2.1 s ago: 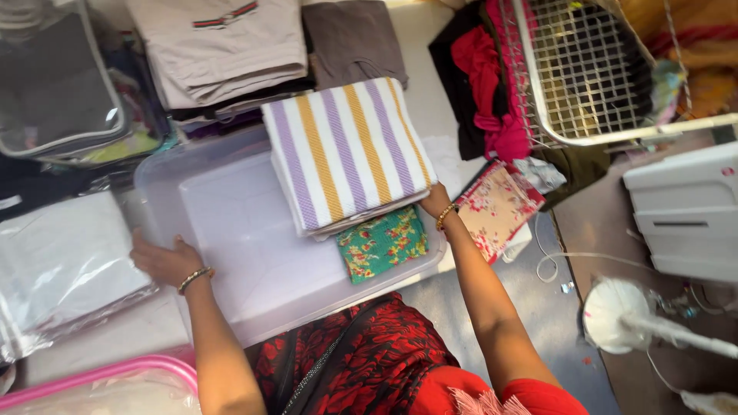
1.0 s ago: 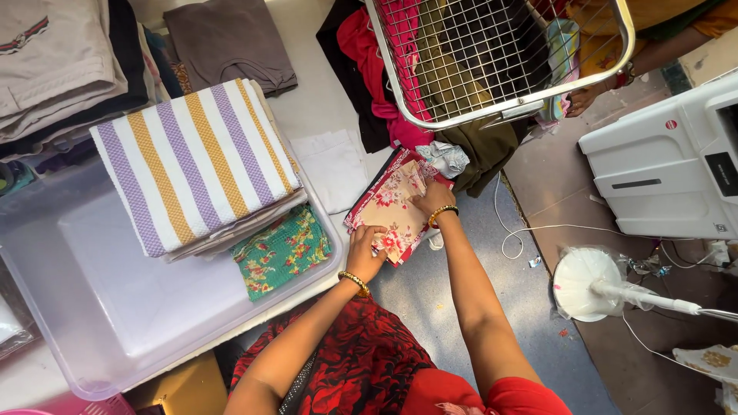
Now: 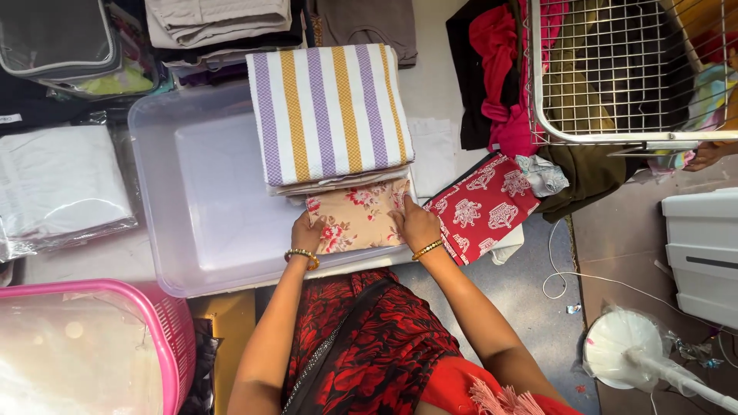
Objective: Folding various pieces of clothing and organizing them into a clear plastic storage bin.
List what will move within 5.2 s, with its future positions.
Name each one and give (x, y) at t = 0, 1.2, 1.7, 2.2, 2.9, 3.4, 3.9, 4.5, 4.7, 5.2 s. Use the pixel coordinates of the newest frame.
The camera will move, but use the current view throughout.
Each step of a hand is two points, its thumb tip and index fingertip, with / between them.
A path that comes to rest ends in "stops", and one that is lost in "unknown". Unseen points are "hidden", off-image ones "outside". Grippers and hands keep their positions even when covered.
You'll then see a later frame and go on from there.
beige floral cloth: (357, 217) (361, 216) (325, 226) stops
red cloth with white print: (482, 207) (486, 204) (488, 213) (488, 219) (495, 220) (507, 228) (364, 223) (368, 220) (386, 211) (395, 201)
dark navy cloth: (461, 178) (461, 178) (461, 178) (461, 178) (461, 178) (461, 178) (461, 178) (461, 178) (461, 178) (482, 202)
left hand: (324, 217)/(323, 211) (401, 243)/(405, 221) (463, 247)/(468, 250) (467, 219)/(459, 220) (481, 239)/(489, 211) (482, 241)/(467, 185) (349, 224)/(341, 216) (366, 239)/(373, 196) (376, 236)/(377, 199) (476, 254)/(491, 238)
right hand: (391, 213)/(406, 199) (527, 199)/(546, 203) (514, 233)/(516, 227) (504, 255)/(498, 250) (499, 247)/(504, 237) (509, 241)/(518, 240) (386, 204)/(412, 178) (392, 213)/(382, 194) (418, 199)/(424, 182) (516, 197)/(525, 195)

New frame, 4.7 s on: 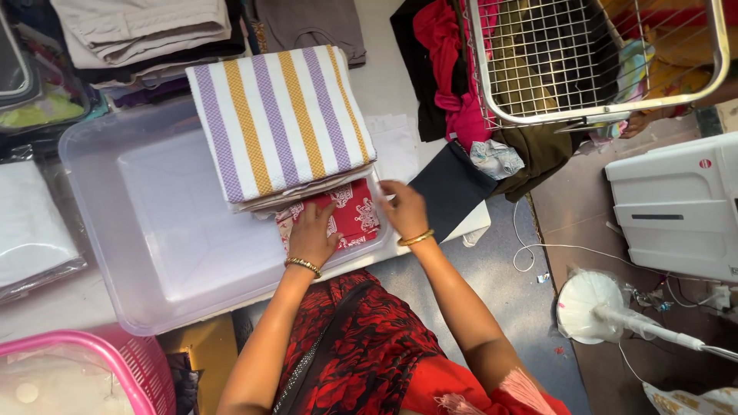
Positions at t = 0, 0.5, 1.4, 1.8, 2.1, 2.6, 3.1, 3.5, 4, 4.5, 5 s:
dark navy cloth: (450, 190) (438, 193) (430, 210) (442, 211) (383, 242) (325, 225) stops
plain white cloth: (393, 145) (393, 145) (393, 145) (393, 145) (393, 145) (393, 145) (393, 155) (409, 168) (432, 193) (438, 198) (443, 200)
left hand: (340, 242)/(336, 205) (441, 245)/(453, 228) (437, 226)/(447, 201) (431, 237)/(422, 188) (360, 256)/(353, 224) (320, 243)/(308, 214) (316, 250)/(307, 219) (364, 249)/(363, 227) (431, 237)/(432, 221) (425, 200)/(423, 180) (414, 195)/(421, 185)
right hand: (378, 199)/(382, 181) (472, 184)/(480, 181) (447, 233)/(446, 224) (463, 224)/(467, 216) (417, 228)/(419, 216) (351, 230)/(337, 205) (399, 171)/(417, 155) (421, 174)/(425, 165) (448, 194)/(478, 186) (444, 199)/(479, 177) (440, 230)/(446, 228)

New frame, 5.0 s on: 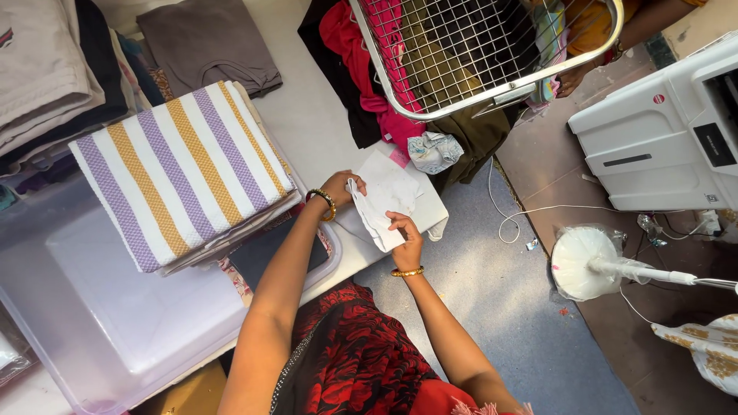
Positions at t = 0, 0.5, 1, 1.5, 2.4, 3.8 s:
plain white cloth: (384, 198) (381, 206) (380, 198) (385, 208) (396, 217) (273, 257)
left hand: (359, 197)/(363, 186) (357, 217)/(359, 177) (364, 266)/(369, 220) (360, 226)/(363, 216) (361, 229)/(366, 213) (300, 265)/(307, 240)
right hand: (386, 229)/(390, 226) (369, 246)/(389, 220) (365, 270)/(379, 231) (396, 233)/(396, 229) (415, 222)/(414, 212) (434, 155)/(438, 154)

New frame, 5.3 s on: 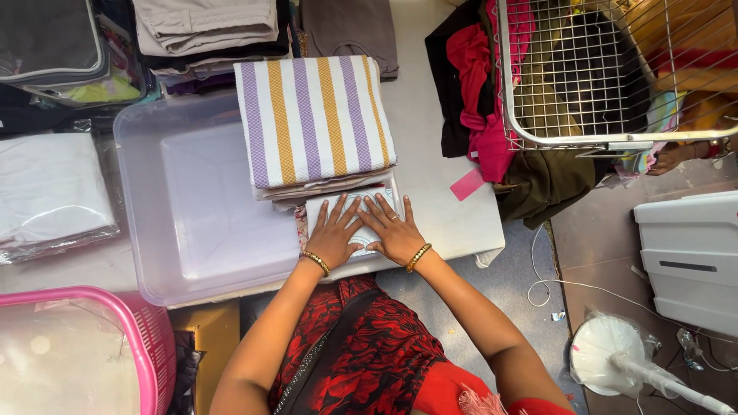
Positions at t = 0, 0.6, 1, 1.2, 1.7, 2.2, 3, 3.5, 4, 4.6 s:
folded gray-mauve garment: (349, 32) (349, 32) (349, 32) (349, 32) (349, 32) (349, 32) (348, 36) (363, 28) outside (161, 171)
left hand: (362, 248)/(365, 216) (357, 247)/(361, 215) (194, 213)/(180, 203) (175, 215)/(146, 203) (189, 180)/(161, 165) (353, 173)/(360, 132) (342, 150)/(338, 130) (342, 153)/(337, 133) (283, 90)/(318, 84) (101, 214)/(84, 172)
right hand: (365, 249)/(359, 210) (366, 246)/(362, 210) (389, 197)/(399, 174) (387, 190)/(392, 173) (378, 199)/(379, 175) (399, 197)/(401, 182) (381, 63)/(405, 66) (388, 16)/(388, 18) outside (205, 158)/(200, 151)

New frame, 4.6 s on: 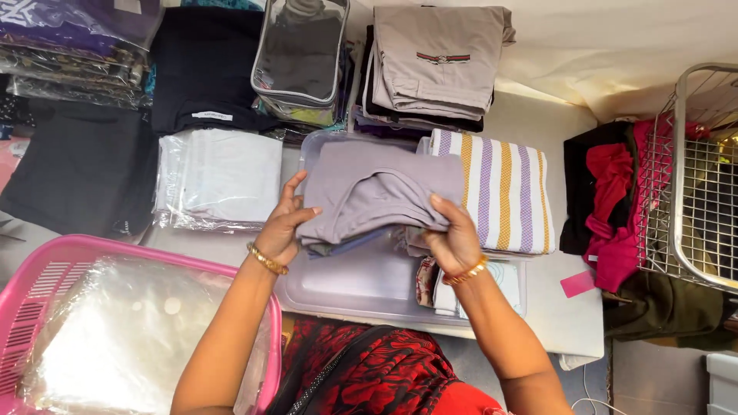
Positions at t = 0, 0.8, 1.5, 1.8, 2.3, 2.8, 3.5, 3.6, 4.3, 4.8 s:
folded gray-mauve garment: (378, 194) (358, 208) (360, 208) (362, 208) (362, 208) (362, 208) (362, 208) (362, 208) hidden hidden
beige trousers with striped trim: (438, 60) (438, 60) (438, 60) (438, 60) (429, 62) (429, 47) (322, 183) (332, 196) (365, 210) (365, 204)
left hand: (317, 212)/(305, 172) (320, 237)/(323, 221) (338, 259)/(360, 212) (384, 171)/(384, 142) (382, 96)/(369, 85) (381, 66)/(373, 54) (307, 156)/(335, 143) (306, 168)/(332, 156) (339, 207)/(328, 186) (340, 188)/(329, 158)
right hand: (436, 198)/(424, 190) (388, 241)/(401, 232) (377, 265)/(400, 256) (420, 163)/(421, 140) (411, 123)/(415, 74) (424, 65)/(432, 60) (378, 186)/(361, 174) (378, 214)/(350, 188) (383, 250)/(364, 227) (375, 252)/(357, 232)

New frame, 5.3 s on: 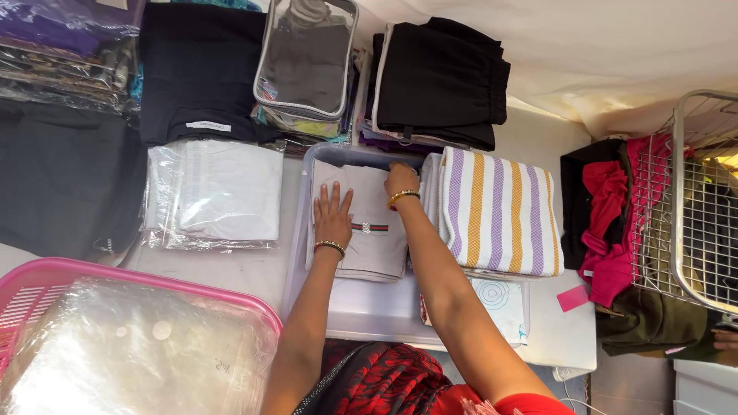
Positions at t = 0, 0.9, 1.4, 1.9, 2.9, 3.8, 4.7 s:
beige trousers with striped trim: (360, 221) (353, 220) (362, 218) (365, 221) (366, 219) (374, 220) (375, 217)
left hand: (350, 215)/(351, 188) (408, 210)/(403, 191) (407, 199)/(408, 190) (405, 189)/(403, 186) (405, 199)/(405, 178) (343, 180)/(345, 164) (363, 179)/(360, 165)
right hand: (394, 177)/(391, 168) (410, 179)/(405, 169) (408, 204)/(412, 192) (401, 191)/(411, 186) (410, 184)/(425, 181) (419, 175)/(419, 178) (421, 146)/(430, 110)

